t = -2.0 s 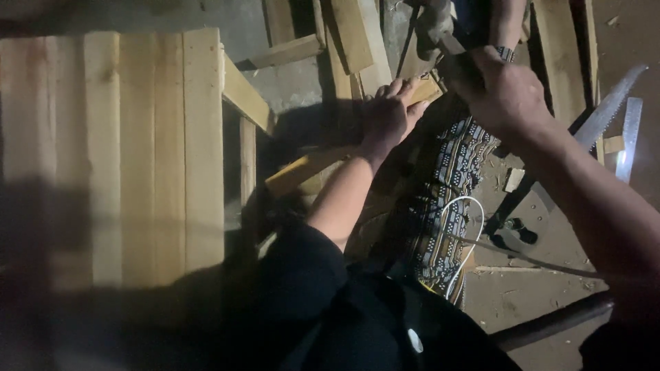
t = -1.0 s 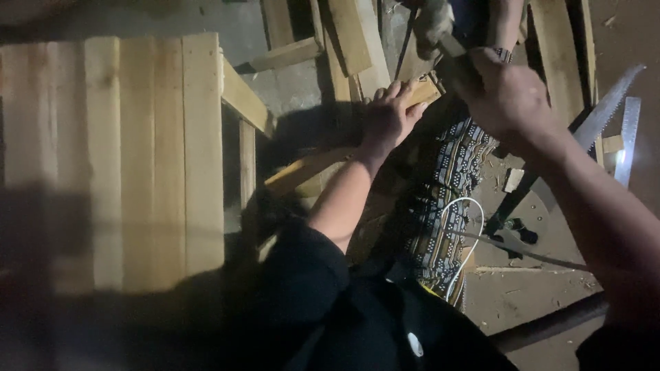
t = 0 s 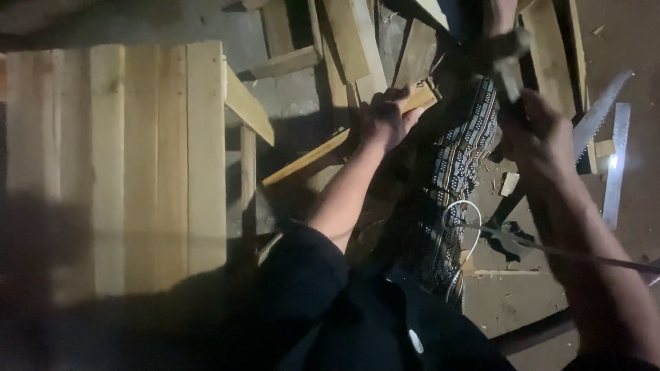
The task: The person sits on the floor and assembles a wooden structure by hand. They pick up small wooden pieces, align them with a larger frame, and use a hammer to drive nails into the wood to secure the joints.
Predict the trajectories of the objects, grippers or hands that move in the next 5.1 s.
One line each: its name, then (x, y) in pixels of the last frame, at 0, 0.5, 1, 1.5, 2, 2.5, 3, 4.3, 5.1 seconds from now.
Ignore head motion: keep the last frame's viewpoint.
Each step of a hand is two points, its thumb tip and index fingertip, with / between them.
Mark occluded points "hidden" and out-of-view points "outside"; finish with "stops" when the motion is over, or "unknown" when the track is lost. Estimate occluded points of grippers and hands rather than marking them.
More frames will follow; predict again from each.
hammer with wooden handle: (510, 93) (509, 212) (474, 225) (475, 224) (476, 225) (564, 179) (494, 90) (465, 101) (486, 186)
right hand: (501, 115)/(503, 97) (496, 211)/(508, 208) (466, 216)/(470, 209) (466, 214)/(468, 210) (473, 217)/(472, 211) (546, 170)/(551, 171) (486, 108)/(487, 84) (462, 107)/(465, 88) (467, 167)/(473, 173)

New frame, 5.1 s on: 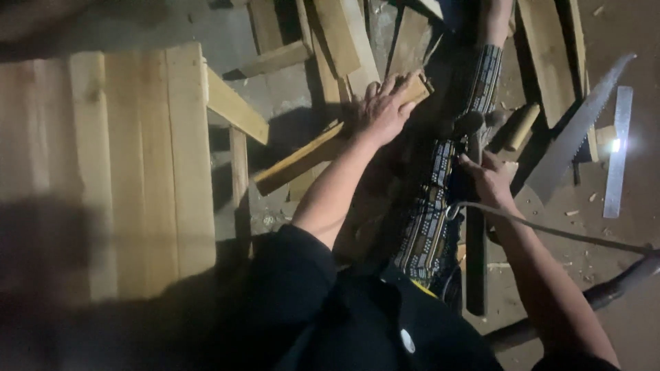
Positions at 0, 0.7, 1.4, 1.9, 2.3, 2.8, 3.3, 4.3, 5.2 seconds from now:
hammer with wooden handle: (475, 175) (448, 96) (468, 68) (474, 78) (524, 166) (468, 225) (462, 230) hidden hidden
short wooden slat: (340, 140) (341, 141) (339, 138) (339, 140) (339, 140) (338, 143) (356, 77) (353, 164) (360, 160)
left hand: (414, 104)/(414, 75) (410, 113)/(410, 96) (411, 111)/(408, 90) (413, 111)/(412, 82) (413, 108)/(405, 78) (408, 112)/(400, 85) (384, 68)/(373, 37) (311, 100)/(324, 83) (351, 137)/(354, 125)
right hand: (458, 159)/(465, 165) (442, 107)/(452, 95) (455, 82)/(464, 80) (469, 88)/(470, 87) (521, 162)/(524, 173) (460, 222)/(470, 215) (514, 162)/(520, 160) (374, 199)/(374, 208) (383, 191)/(389, 196)

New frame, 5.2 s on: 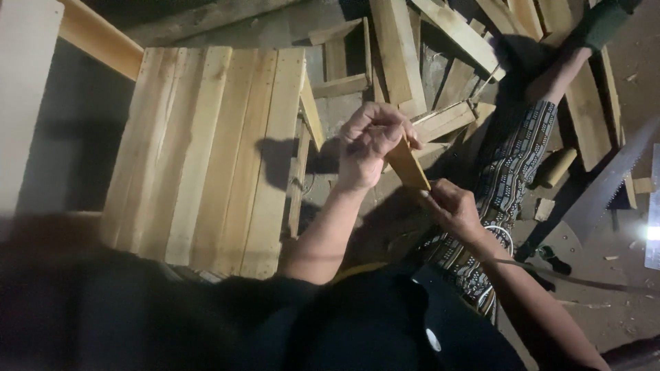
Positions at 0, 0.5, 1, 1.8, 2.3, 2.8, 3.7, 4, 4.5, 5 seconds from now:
short wooden slat: (404, 160) (406, 173) (407, 186) (411, 188) (429, 186) (434, 186) (418, 179) (418, 182) (415, 173) (414, 126)
small metal nail: hidden hidden (416, 144) (428, 145) (453, 155) (458, 162) (467, 165) (472, 163) hidden hidden
left hand: (402, 129)/(405, 121) (412, 140)/(412, 118) (421, 157)/(413, 149) (435, 167)/(431, 156) (448, 177)/(446, 174) (456, 178)/(442, 179) (417, 160)/(428, 156) (428, 157)/(435, 141) (411, 130)/(434, 114) (423, 95)/(433, 62)
right hand: (421, 197)/(426, 203) (412, 203)/(417, 211) (413, 203)/(411, 201) (415, 203)/(413, 199) (474, 156)/(456, 153) (459, 159)/(459, 162) (478, 157)/(477, 160) (475, 165)/(477, 165) (493, 166)/(496, 163) (501, 185)/(493, 168)

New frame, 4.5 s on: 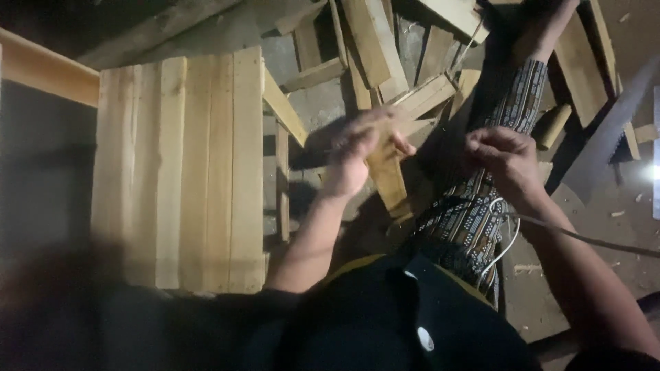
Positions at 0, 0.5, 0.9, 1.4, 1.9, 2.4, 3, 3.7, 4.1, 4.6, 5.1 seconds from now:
short wooden slat: (386, 170) (381, 120) (395, 110) (364, 142) (367, 135) (369, 133) (368, 136) (371, 133) stops
left hand: (374, 127)/(396, 106) (382, 89)/(389, 52) (444, 81)/(427, 48) (447, 86)/(430, 72) (452, 89)/(440, 67) (454, 96)/(442, 71) (451, 98)/(441, 71) (442, 95)/(445, 69) (433, 99)/(447, 67) (447, 101)/(453, 68) (437, 97)/(443, 82)
right hand: (468, 147)/(471, 143) (484, 162)/(473, 147) (476, 158)/(475, 153) (468, 164)/(473, 154) (474, 168)/(473, 154) (469, 174)/(469, 158) (469, 174)/(470, 154) (498, 91)/(500, 84) (468, 61)/(472, 63) (470, 64)/(471, 66) (462, 70)/(466, 68)

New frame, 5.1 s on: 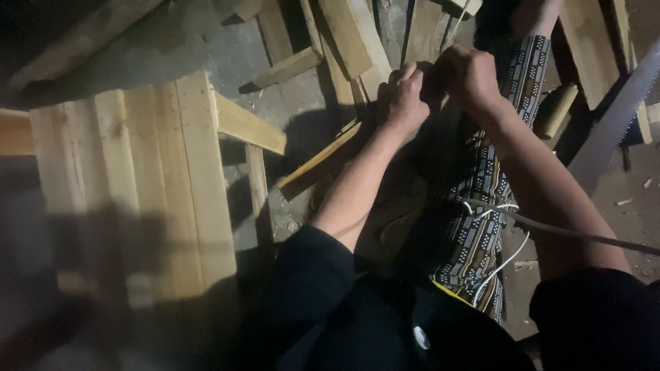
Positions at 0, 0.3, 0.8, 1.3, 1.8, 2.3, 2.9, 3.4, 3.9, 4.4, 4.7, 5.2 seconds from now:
hammer with wooden handle: (502, 252) (502, 252) (502, 252) (502, 252) (502, 252) (502, 252) (502, 252) (502, 252) (502, 252) (505, 207) (501, 203) (539, 190)
left hand: (416, 95)/(421, 78) (421, 91)/(430, 62) (414, 83)/(420, 65) (414, 81)/(424, 67) (415, 81)/(424, 63) (413, 77)/(423, 66) (413, 75)/(423, 65) (413, 78)/(424, 62) (421, 68)/(421, 69) stops
right hand: (439, 67)/(443, 64) (437, 65)/(441, 64) (447, 71)/(432, 65) (441, 71)/(437, 64) (440, 67)/(437, 61) (442, 66)/(441, 64) (436, 68)/(438, 66) (440, 69)/(442, 61) (569, 62)/(572, 50) (500, 194)/(507, 192) (483, 197)/(502, 193) (532, 190)/(539, 185)

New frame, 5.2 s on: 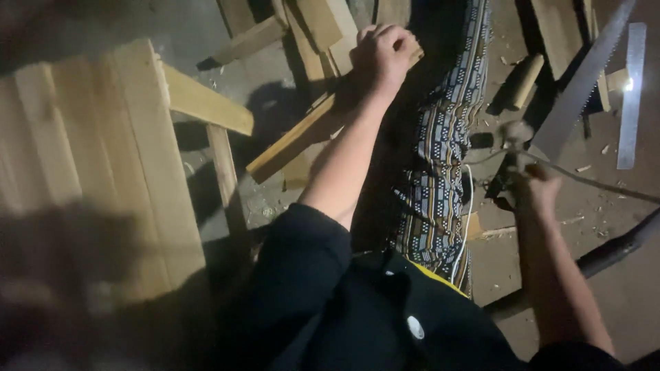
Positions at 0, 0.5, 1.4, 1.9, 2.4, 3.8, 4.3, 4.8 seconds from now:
hammer with wooden handle: (523, 173) (545, 94) (455, 78) (460, 74) (466, 79) (466, 85) (474, 88) (473, 101)
left hand: (409, 39)/(407, 44) (417, 47)/(417, 47) (429, 48)/(421, 40) (426, 49)/(419, 41) (427, 50)/(424, 45) (431, 52)/(422, 50) (428, 55)/(427, 52) (432, 67)/(414, 42)
right hand: (513, 173)/(519, 168) (550, 81)/(561, 54) (459, 67)/(469, 68) (464, 68)/(474, 64) (473, 70)/(483, 61) (470, 72)/(477, 60) (488, 97)/(485, 50) (470, 85)/(478, 46)

